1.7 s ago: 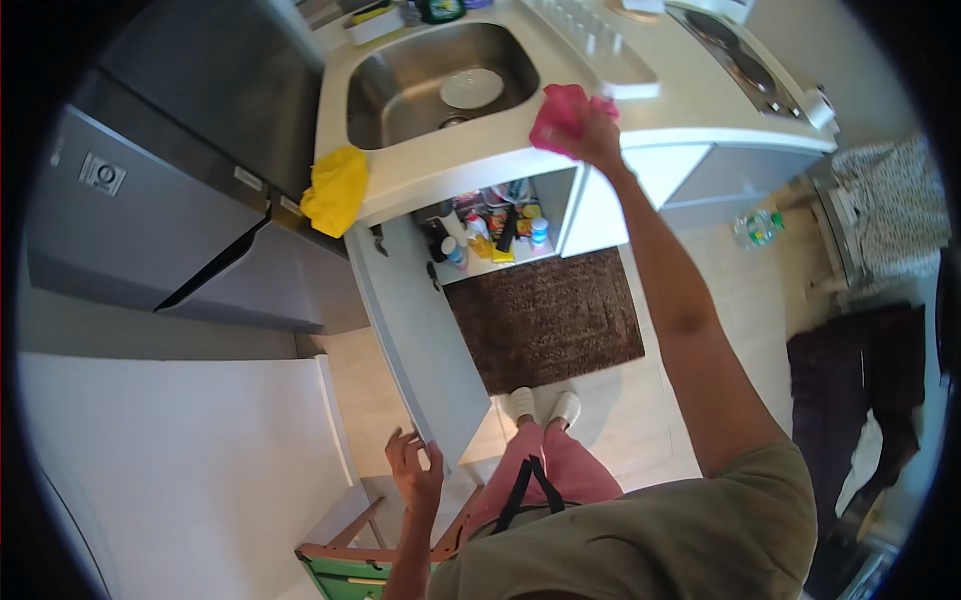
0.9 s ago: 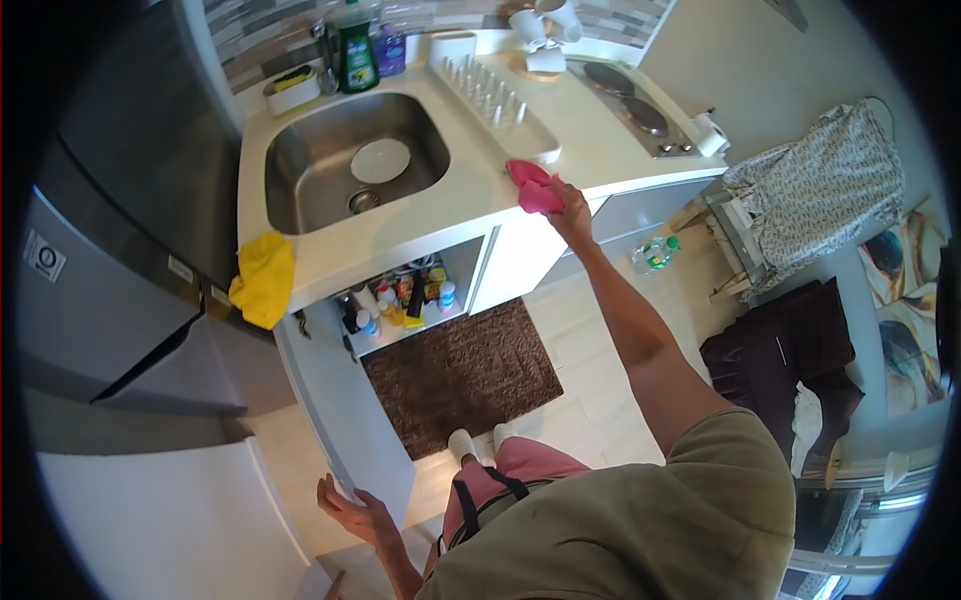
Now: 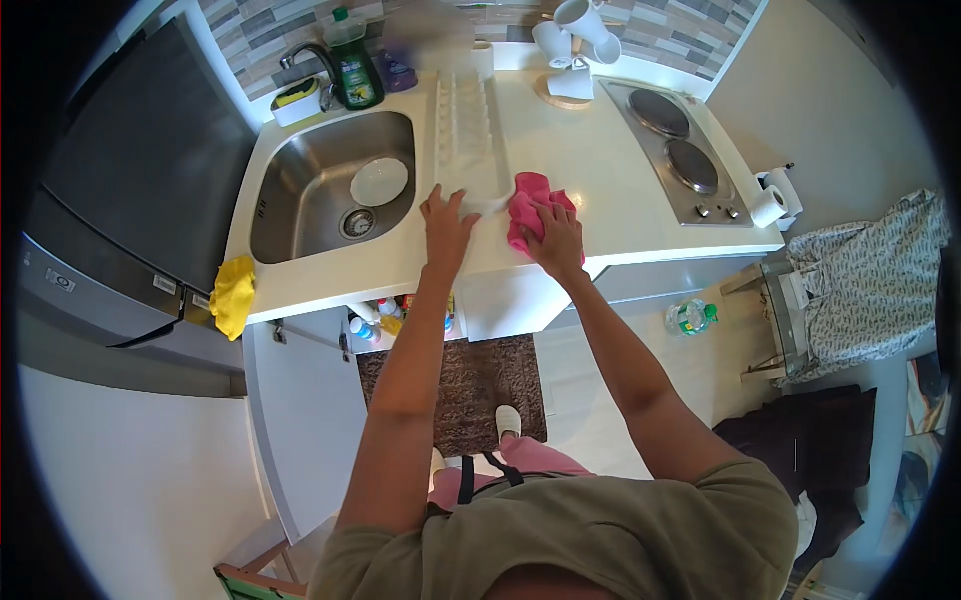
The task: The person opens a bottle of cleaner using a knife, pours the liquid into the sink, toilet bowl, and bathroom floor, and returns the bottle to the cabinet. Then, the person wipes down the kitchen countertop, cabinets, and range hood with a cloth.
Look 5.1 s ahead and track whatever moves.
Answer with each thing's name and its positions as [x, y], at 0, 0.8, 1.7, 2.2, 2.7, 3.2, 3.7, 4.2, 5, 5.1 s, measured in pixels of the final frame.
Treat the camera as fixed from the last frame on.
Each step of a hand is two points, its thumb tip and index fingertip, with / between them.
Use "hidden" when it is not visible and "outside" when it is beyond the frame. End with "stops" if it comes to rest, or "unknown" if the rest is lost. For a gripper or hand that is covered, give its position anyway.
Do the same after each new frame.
pink cloth: [536, 210] [574, 190] stops
white cleaner bottle: [387, 306] [387, 306] [392, 306] [378, 354] [384, 462] [338, 271] [380, 191] [354, 172] stops
red bottle cap: hidden [350, 314] [390, 304] [353, 353] [272, 480] [296, 244] [337, 135] [318, 122] [322, 125] [311, 129]
left hand: [476, 210]/[466, 182] [456, 357]/[451, 344] [405, 421]/[401, 416] [379, 368]/[350, 354] [315, 444]/[306, 431] [288, 211]/[296, 213] [347, 127]/[331, 144] [318, 114]/[335, 102] [330, 113]/[319, 135] [326, 108]/[315, 133]
right hand: [523, 222]/[535, 195] [530, 279]/[543, 261] [386, 302]/[392, 297] [372, 355]/[374, 341] [384, 510]/[339, 435] [330, 310]/[328, 233] [353, 206]/[371, 156] [328, 179]/[351, 142] stops

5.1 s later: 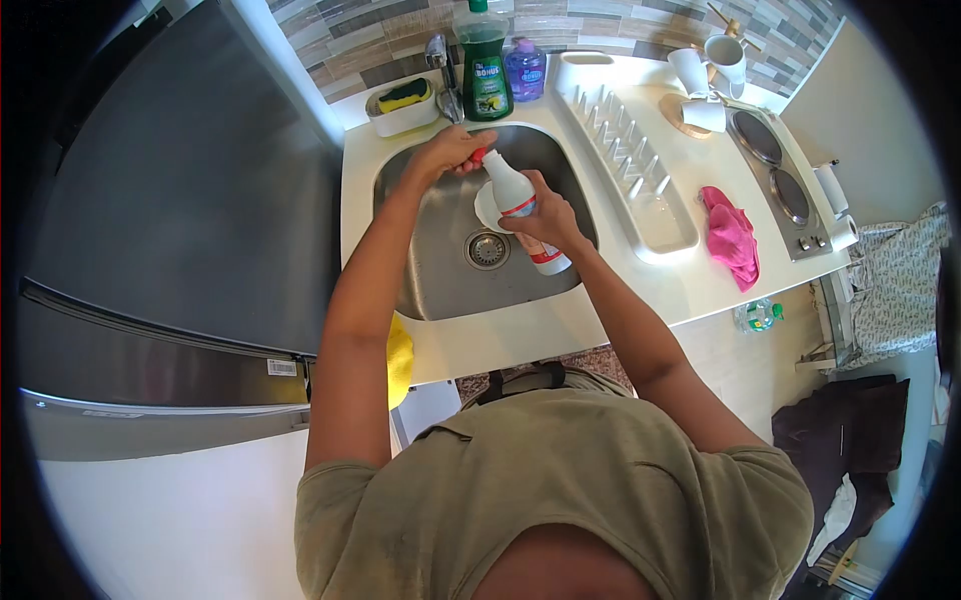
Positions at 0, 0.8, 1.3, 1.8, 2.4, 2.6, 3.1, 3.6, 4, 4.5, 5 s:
white cleaner bottle: [526, 213] [540, 227] [536, 219] [536, 230] [551, 226] [550, 225] [546, 221] [544, 222] [510, 221] [580, 271] [623, 277]
red bottle cap: [479, 154] [416, 205] [407, 216] [411, 215] [414, 223] [412, 225] [411, 225] [406, 225] [443, 206] hidden hidden
left hand: [497, 129]/[477, 158] [430, 196]/[420, 201] [422, 209]/[411, 212] [426, 208]/[415, 207] [430, 216]/[417, 213] [427, 219]/[414, 216] [425, 218]/[413, 215] [420, 219]/[409, 215] [443, 205]/[454, 191] [574, 239]/[592, 236] [651, 239]/[671, 247]
right hand: [506, 222]/[523, 173] [516, 223]/[536, 202] [513, 219]/[530, 191] [514, 233]/[530, 199] [525, 231]/[540, 216] [526, 231]/[542, 213] [525, 231]/[537, 205] [516, 226]/[533, 205] [494, 251]/[506, 191] [558, 301]/[570, 230] [595, 307]/[615, 243]

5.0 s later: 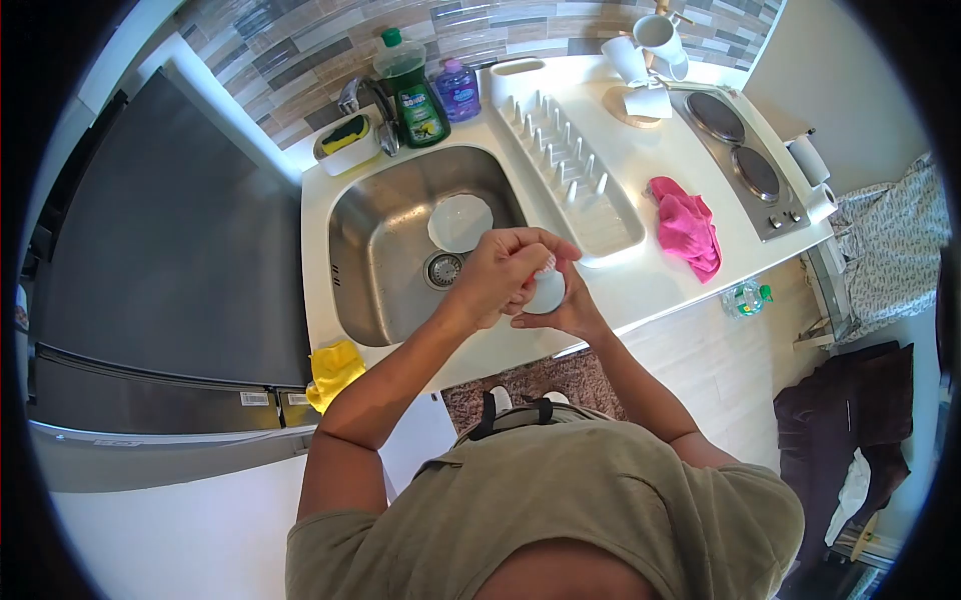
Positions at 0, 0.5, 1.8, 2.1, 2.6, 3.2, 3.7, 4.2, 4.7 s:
white cleaner bottle: [542, 289] [541, 282] [561, 324] [564, 330] [568, 338] [578, 298] [607, 303] stops
wide gray-fronted drawer: hidden hidden [707, 452] [707, 452] [707, 452] [707, 452] [775, 296] [784, 277] [788, 337]
left hand: [544, 252]/[569, 256] [561, 251]/[573, 236] [589, 326]/[540, 269] [594, 325]/[551, 275] [600, 326]/[562, 287] [619, 305]/[578, 279] [646, 309]/[609, 277] [758, 307]/[759, 287] [771, 357]/[770, 349]
right hand: [515, 323]/[531, 256] [531, 330]/[527, 238] [573, 277]/[546, 280] [571, 271]/[547, 275] [573, 265]/[560, 280] [664, 299]/[652, 261] [759, 287]/[761, 266] [761, 297]/[764, 280] [794, 347]/[797, 340]

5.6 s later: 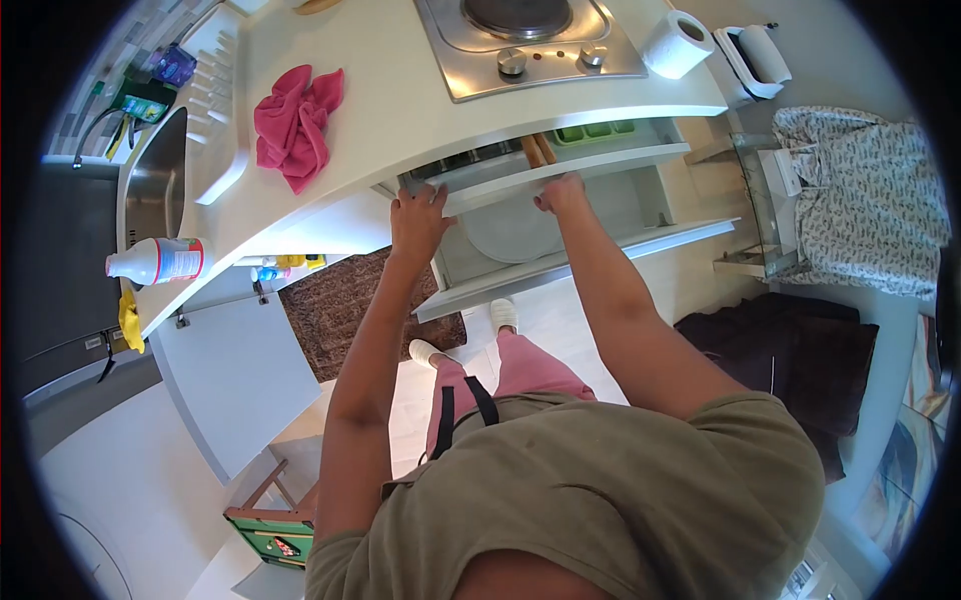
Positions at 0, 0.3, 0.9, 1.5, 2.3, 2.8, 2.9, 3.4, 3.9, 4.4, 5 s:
wooden-handled knife: hidden hidden [436, 188] [296, 201] [74, 277] [74, 284] [76, 278] [74, 298] [62, 354] [325, 193] [296, 151]
white cutlery drawer with trays: [541, 159] [547, 175] [554, 183] [546, 192] [529, 192] stops
left hand: [444, 206]/[442, 183] [456, 228]/[448, 226] [477, 249]/[456, 253] [432, 257]/[426, 269] [130, 245]/[125, 262] [127, 244]/[122, 249] [127, 244]/[121, 249] [125, 249]/[122, 254] [140, 242]/[128, 250] [197, 320]/[200, 321] [240, 203]/[248, 198]
right hand: [578, 163]/[558, 161] [611, 165]/[608, 159] [486, 178]/[481, 178] [427, 190]/[434, 177] [71, 245]/[75, 230] [74, 251]/[77, 248] [74, 251]/[77, 246] [73, 276]/[68, 267] [52, 324]/[67, 298] [351, 210]/[347, 189] [321, 157]/[313, 145]

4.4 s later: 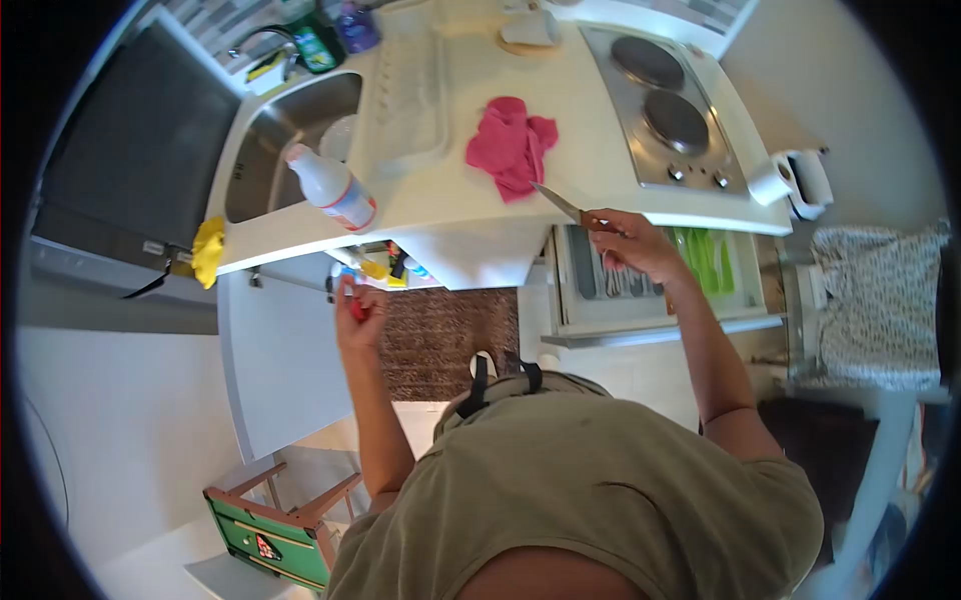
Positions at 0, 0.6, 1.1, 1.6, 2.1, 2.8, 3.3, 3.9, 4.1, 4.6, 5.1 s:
white cleaner bottle: [332, 189] [332, 189] [332, 189] [332, 189] [332, 189] [313, 156] [307, 182] [319, 170] [316, 170] [306, 167] [302, 163]
red bottle cap: [357, 309] hidden hidden hidden [403, 327] [317, 453] [289, 424] [285, 415] [283, 414] [284, 410] [282, 405]
wooden-handled knife: [575, 213] [540, 168] [550, 183] [602, 243] [594, 253] [582, 266] stops
left hand: [337, 274]/[343, 276] [459, 185]/[460, 185] [530, 156]/[510, 152] [520, 159]/[487, 158] [414, 316]/[402, 307] [323, 442]/[320, 440] [292, 414]/[290, 414] [290, 403]/[287, 404] [288, 401]/[286, 403] [288, 397]/[286, 399] [287, 391]/[285, 393]
right hand: [595, 235]/[584, 218] [556, 183]/[548, 170] [559, 198]/[555, 177] [603, 260]/[603, 252] [558, 253]/[570, 253] [284, 173]/[315, 132] [300, 152]/[319, 157] [319, 139]/[327, 145] [318, 140]/[324, 145] [306, 135]/[308, 142] [315, 135]/[311, 142]

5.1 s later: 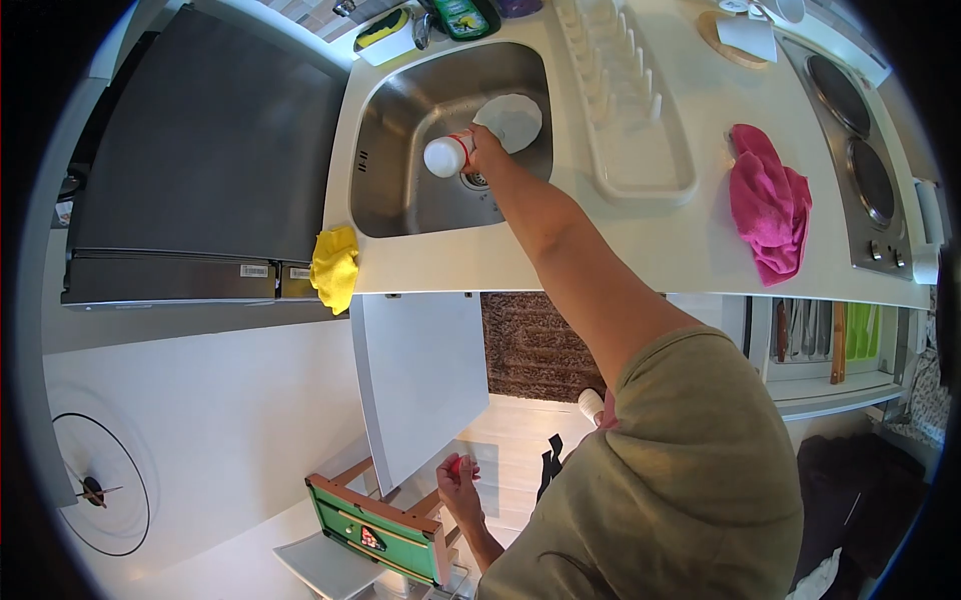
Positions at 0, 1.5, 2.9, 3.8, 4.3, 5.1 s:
white cleaner bottle: [452, 153] [466, 142] [433, 154] [446, 404] [459, 450] [475, 436]
red bottle cap: [456, 468] [447, 476] [363, 370] [388, 438] [399, 465] [424, 439]
left hand: [464, 454]/[457, 452] [455, 457]/[453, 458] [370, 369]/[365, 353] [359, 396]/[346, 400] [398, 467]/[401, 454] [429, 441]/[416, 429]
right hand: [469, 119]/[462, 127] [480, 108]/[488, 118] [402, 164]/[444, 117] [445, 439]/[443, 387] [457, 477]/[438, 437] [472, 462]/[466, 420]

